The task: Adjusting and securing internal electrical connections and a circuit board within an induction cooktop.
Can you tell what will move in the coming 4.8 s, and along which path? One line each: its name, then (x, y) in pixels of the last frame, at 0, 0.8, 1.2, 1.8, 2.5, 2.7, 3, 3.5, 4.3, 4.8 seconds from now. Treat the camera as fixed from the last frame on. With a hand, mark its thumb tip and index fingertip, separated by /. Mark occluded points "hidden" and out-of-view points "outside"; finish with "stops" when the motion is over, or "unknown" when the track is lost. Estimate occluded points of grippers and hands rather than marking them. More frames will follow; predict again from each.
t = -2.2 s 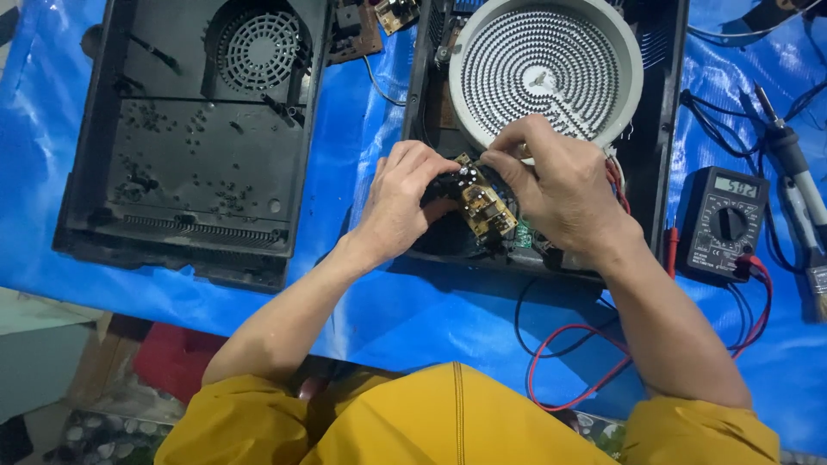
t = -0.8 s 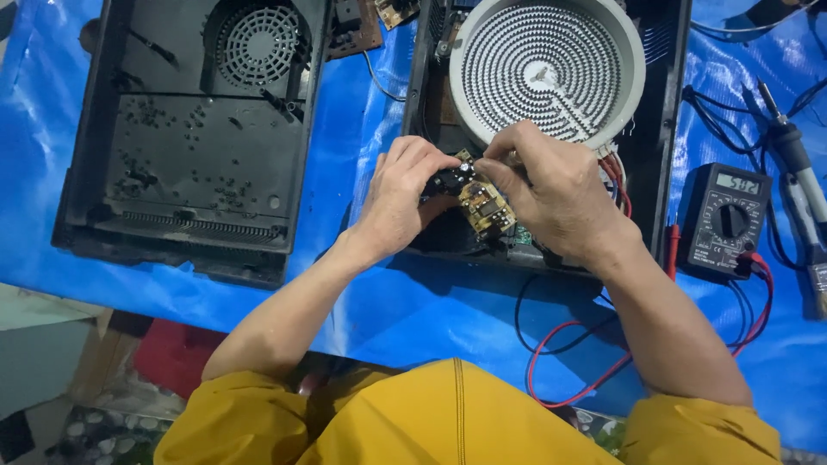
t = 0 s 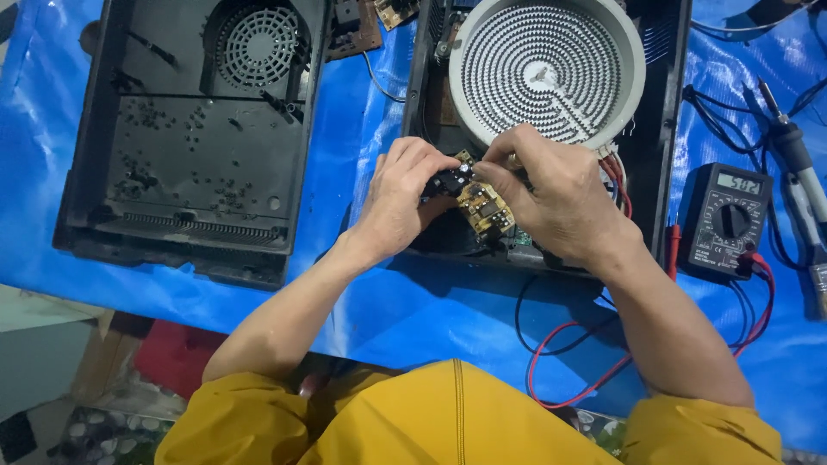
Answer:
right hand: (481, 162)/(490, 158) (485, 162)/(494, 159) (494, 158)/(500, 151) (491, 157)/(499, 153) (497, 163)/(503, 159) (497, 165)/(503, 159) (494, 168)/(500, 162) (494, 169)/(500, 164) (478, 182)/(486, 176) (480, 184)/(485, 179)

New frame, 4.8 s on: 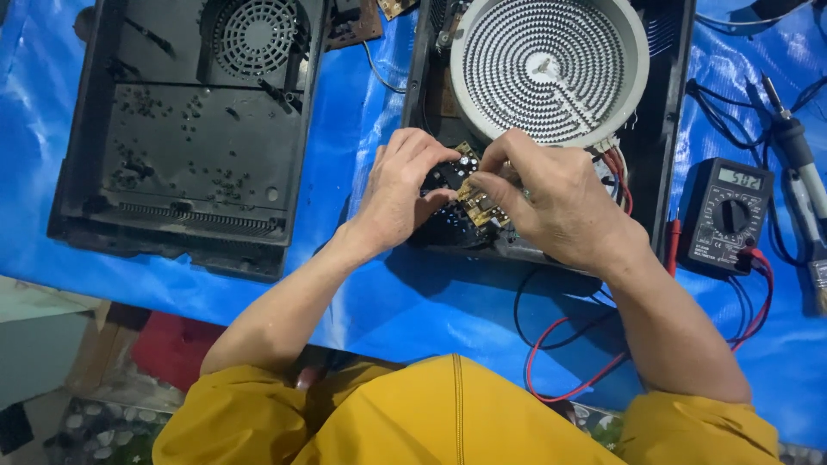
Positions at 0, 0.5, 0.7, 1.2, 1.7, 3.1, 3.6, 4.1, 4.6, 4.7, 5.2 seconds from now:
right hand: (481, 176)/(486, 170) (490, 170)/(497, 163) (489, 174)/(494, 166) (486, 177)/(493, 171) (487, 178)/(493, 173) (478, 184)/(481, 178) (479, 183)/(480, 176) (480, 188)/(494, 178) (479, 187)/(493, 178) (486, 185)/(500, 174) (483, 193)/(497, 184)

